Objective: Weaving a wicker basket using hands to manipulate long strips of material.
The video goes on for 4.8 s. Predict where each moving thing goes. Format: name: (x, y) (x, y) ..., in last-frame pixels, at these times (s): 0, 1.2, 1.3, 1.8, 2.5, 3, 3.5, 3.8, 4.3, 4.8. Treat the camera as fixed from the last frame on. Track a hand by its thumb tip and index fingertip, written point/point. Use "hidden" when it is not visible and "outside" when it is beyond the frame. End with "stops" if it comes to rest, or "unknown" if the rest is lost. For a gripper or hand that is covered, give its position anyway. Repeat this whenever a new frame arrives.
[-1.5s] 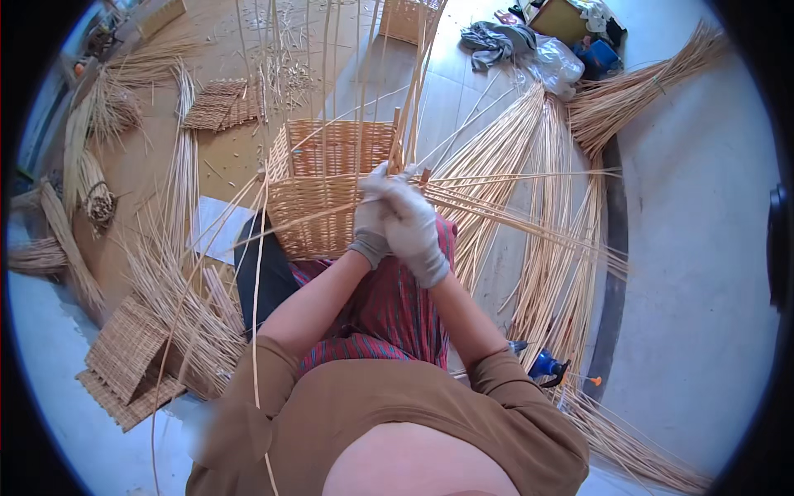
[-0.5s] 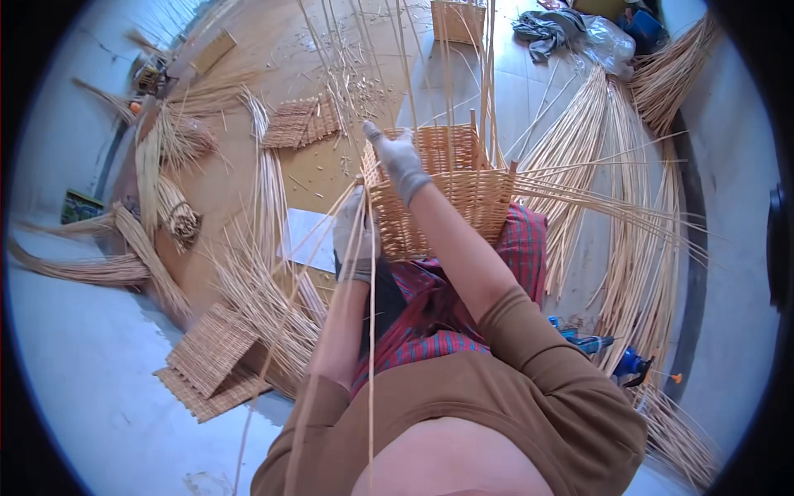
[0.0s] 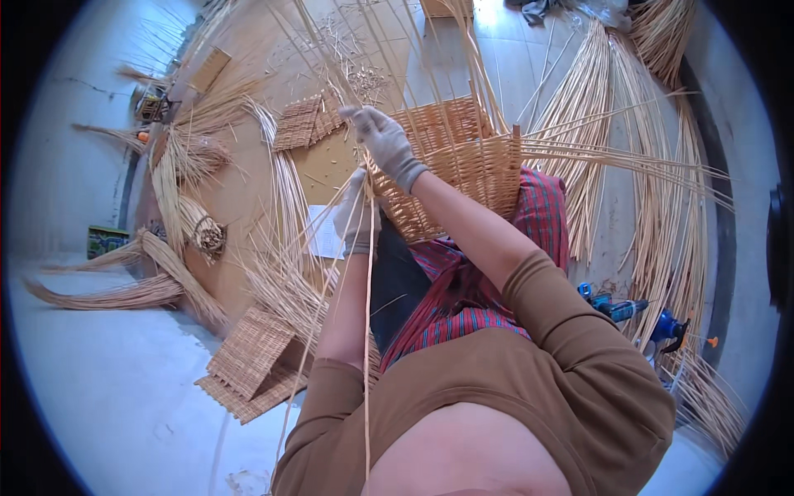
left hand: (383, 194)/(363, 171) (418, 154)/(416, 139) (403, 160)/(393, 139) (455, 173)/(468, 135) (383, 204)/(373, 191) (393, 173)/(391, 165) (383, 179)/(369, 178) (437, 180)/(434, 140) (487, 158)/(505, 133) (389, 187)/(377, 176)
right hand: (350, 120)/(345, 116) (406, 85)/(407, 64) (472, 116)/(474, 99) (547, 136)/(553, 111) (370, 248)/(363, 236) (465, 140)/(464, 134) (493, 145)/(490, 143) (439, 90)/(431, 44) (531, 110)/(551, 74) (409, 205)/(402, 190)

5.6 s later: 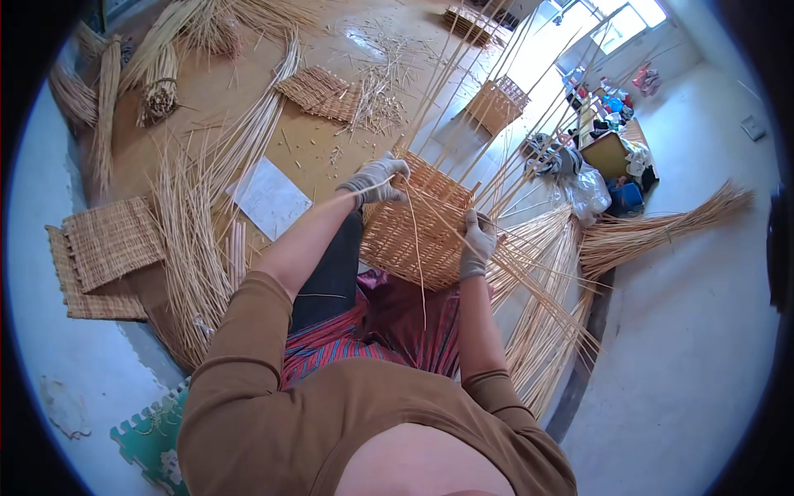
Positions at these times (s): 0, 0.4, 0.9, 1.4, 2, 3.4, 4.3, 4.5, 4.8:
unfinished wicker basket with long strands: (419, 223) (423, 220) (419, 220) (432, 224) (439, 222) (421, 220) (415, 215) (431, 218) (438, 220)
left hand: (403, 205)/(403, 181) (404, 219)/(423, 189) (440, 223)/(461, 198) (445, 232)/(451, 213) (408, 192)/(406, 171) (457, 237)/(485, 223) (493, 216)/(506, 203) (469, 230)/(476, 220) (378, 189)/(379, 174)
right hand: (472, 209)/(470, 212) (468, 194)/(470, 194) (487, 219)/(496, 211) (482, 261)/(484, 252) (399, 233)/(398, 216) (512, 225)/(520, 221) (481, 222)/(494, 222) (493, 225)/(499, 224) (398, 231)/(408, 213)

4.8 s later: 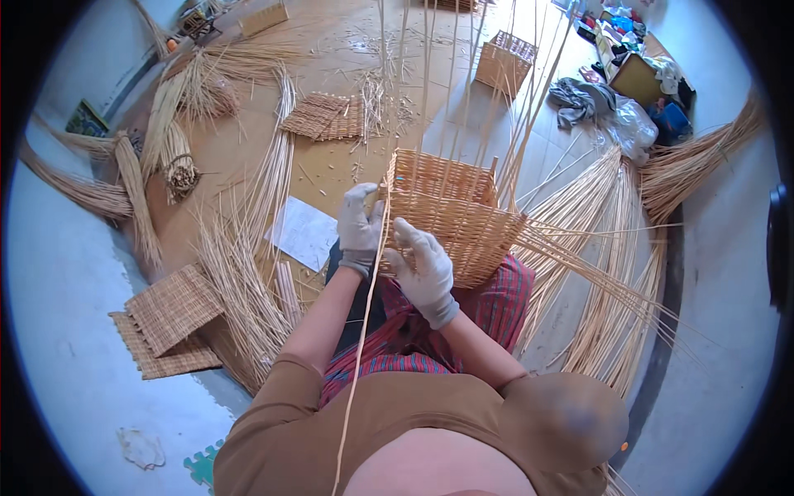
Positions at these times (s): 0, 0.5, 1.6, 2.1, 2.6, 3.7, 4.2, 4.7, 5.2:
left hand: (378, 204)/(371, 189) (390, 210)/(387, 204) (400, 181)/(401, 179) (407, 226)/(411, 188) (433, 219)/(453, 191) (380, 198)/(382, 180) (398, 194)/(394, 185) (418, 205)/(426, 180) (481, 229)/(494, 204)
right hand: (395, 248)/(396, 227) (437, 220)/(435, 212) (425, 192)/(418, 193) (458, 188)/(458, 187) (510, 213)/(517, 205) (366, 213)/(357, 201) (447, 195)/(445, 194) (475, 200)/(477, 188) (529, 212)/(536, 199)

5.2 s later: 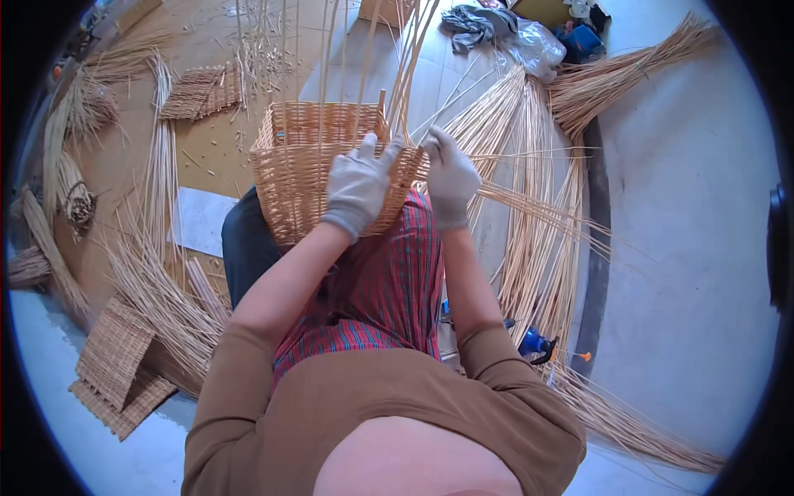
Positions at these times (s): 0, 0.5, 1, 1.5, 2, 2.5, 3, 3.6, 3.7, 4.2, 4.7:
unfinished wicker basket with long strands: (333, 171) (332, 173) (332, 184) (337, 183) (330, 187) (327, 180) (321, 146) (325, 150) (321, 166) (327, 182) (329, 178)
left hand: (381, 171)/(392, 142) (276, 190)/(255, 172) (264, 169)/(239, 146) (280, 133)/(272, 116) (271, 203)/(242, 180) (278, 206)/(247, 183) (382, 104)/(365, 85) (349, 198)/(344, 167) (351, 225)/(346, 194) (240, 210)/(242, 194) (101, 216)/(97, 187)
right hand: (433, 144)/(440, 129) (400, 186)/(413, 184) (386, 181)/(408, 157) (291, 135)/(296, 109) (390, 240)/(400, 217) (432, 248)/(427, 248) (429, 247)/(424, 249) (409, 188)/(424, 173) (387, 190)/(406, 172) (377, 210)/(395, 178) (374, 203)/(401, 176)

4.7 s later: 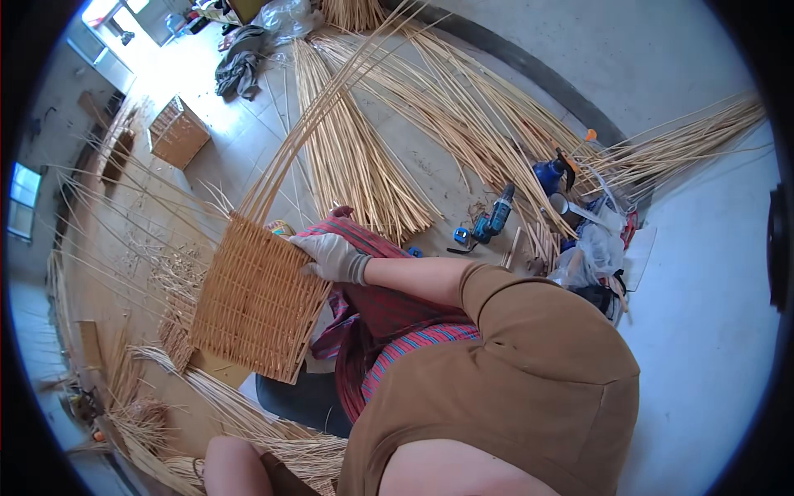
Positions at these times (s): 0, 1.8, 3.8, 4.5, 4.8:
unfinished wicker basket with long strands: (261, 298) (230, 309) (235, 328) (249, 303) (248, 300)
left hand: (202, 470)/(183, 461) (138, 373)/(137, 346) (222, 422)/(215, 407) (248, 336)/(231, 347) (249, 331)/(233, 333)
right hand: (301, 269)/(289, 235) (179, 212)/(172, 189) (233, 275)/(255, 299) (255, 272)/(247, 270) (238, 272)/(229, 267)

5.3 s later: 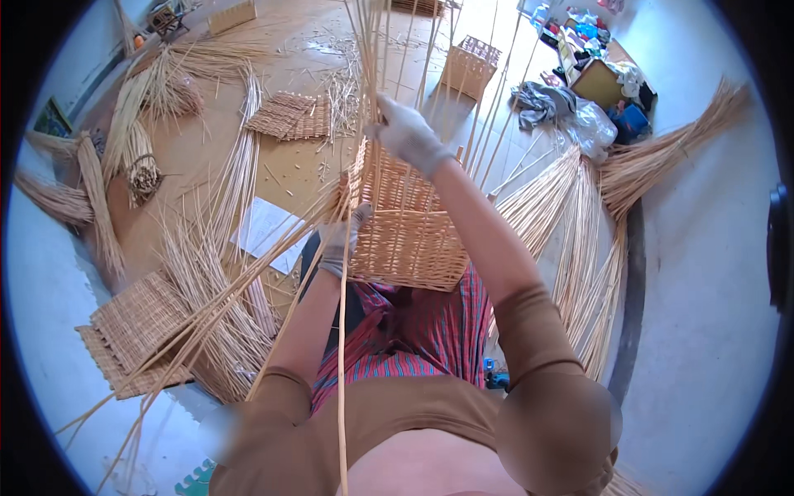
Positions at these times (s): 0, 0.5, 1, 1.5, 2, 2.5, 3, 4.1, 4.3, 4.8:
left hand: (370, 206)/(352, 198) (379, 211)/(359, 189) (362, 211)/(352, 195) (394, 220)/(388, 203) (416, 197)/(404, 205) (457, 205)/(448, 200) (367, 226)/(356, 218) (376, 218)/(383, 193) (379, 205)/(388, 186) (394, 196)/(385, 203)
right hand: (370, 124)/(377, 85) (386, 207)/(410, 170) (418, 171)/(431, 143) (473, 223)/(470, 218) (486, 176)/(489, 161) (498, 185)/(500, 183) (489, 231)/(479, 232) (452, 200)/(457, 196) (430, 168)/(435, 153) (467, 202)/(461, 198)

